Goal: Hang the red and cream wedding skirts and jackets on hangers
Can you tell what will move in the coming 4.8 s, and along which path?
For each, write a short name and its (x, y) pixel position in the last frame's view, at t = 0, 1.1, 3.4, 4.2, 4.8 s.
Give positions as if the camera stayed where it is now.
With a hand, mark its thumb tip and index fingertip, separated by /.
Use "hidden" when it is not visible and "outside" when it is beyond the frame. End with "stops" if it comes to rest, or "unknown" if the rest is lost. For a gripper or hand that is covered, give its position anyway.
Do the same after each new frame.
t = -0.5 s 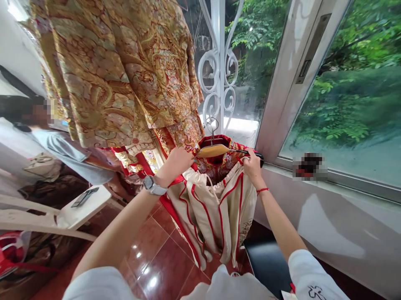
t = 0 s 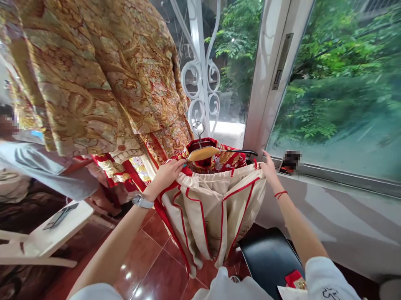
cream skirt with red trim and drawstring: (212, 208) (214, 200) (206, 202) stops
left hand: (183, 166)/(186, 162) (183, 170)/(186, 165) (224, 219)/(221, 211) (221, 224)/(225, 220) (214, 218)/(218, 220)
right hand: (261, 166)/(261, 152) (241, 132)/(234, 134) (228, 211)/(224, 211) (221, 216)/(225, 220) (206, 188)/(216, 193)

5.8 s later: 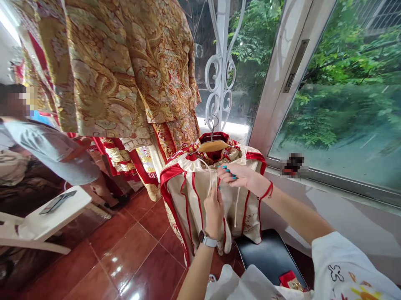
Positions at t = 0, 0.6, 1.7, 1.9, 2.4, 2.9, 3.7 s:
left hand: (217, 193)/(219, 186) (183, 165)/(180, 171) (202, 176)/(200, 175) (217, 187)/(214, 182) (217, 188)/(216, 185) (217, 192)/(219, 194) (215, 196)/(218, 193)
right hand: (217, 170)/(226, 168) (238, 152)/(246, 158) (231, 171)/(233, 173) (217, 184)/(213, 183) (225, 185)/(225, 185) (220, 187)/(219, 191) (219, 189)/(220, 195)

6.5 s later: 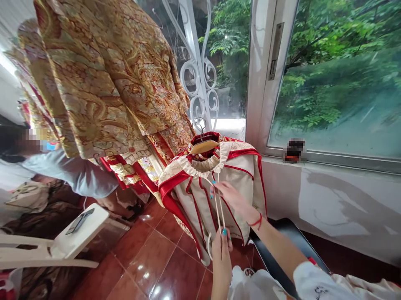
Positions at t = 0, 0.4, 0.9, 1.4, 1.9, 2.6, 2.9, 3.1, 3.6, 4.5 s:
cream skirt with red trim and drawstring: (213, 193) (216, 195) (219, 190) (219, 188) (220, 188) (219, 186) (217, 187) (216, 190) stops
left hand: (224, 231)/(230, 234) (225, 244)/(229, 251) (217, 237)/(221, 240) (206, 227)/(208, 227) (208, 179)/(209, 171) (198, 187)/(196, 179) (177, 206)/(176, 207) (151, 212)/(146, 212) (163, 208)/(155, 206) (202, 171)/(204, 166)

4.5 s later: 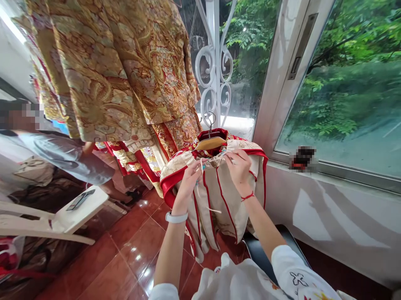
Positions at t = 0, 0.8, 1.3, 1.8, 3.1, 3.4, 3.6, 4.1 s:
cream skirt with red trim and drawstring: (216, 193) (215, 194) (216, 194) (215, 185) stops
cream jacket with gold embroidery and red trim: hidden hidden hidden hidden (219, 236) (209, 222) (202, 234) (222, 231)
left hand: (205, 170)/(208, 164) (196, 165)/(198, 166) (197, 173)/(198, 170) (181, 230)/(180, 226) unknown
right hand: (225, 156)/(222, 158) (232, 155)/(227, 160) (238, 165)/(238, 166) unknown

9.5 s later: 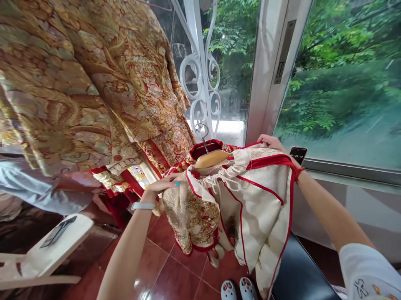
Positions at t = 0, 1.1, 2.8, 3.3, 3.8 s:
cream jacket with gold embroidery and red trim: (193, 208) (191, 211) (210, 193) (200, 190) (204, 196)
right hand: (260, 148)/(263, 148) (303, 175)/(288, 166) (280, 200)/(274, 190) (260, 235)/(250, 231) (245, 197)/(248, 188)

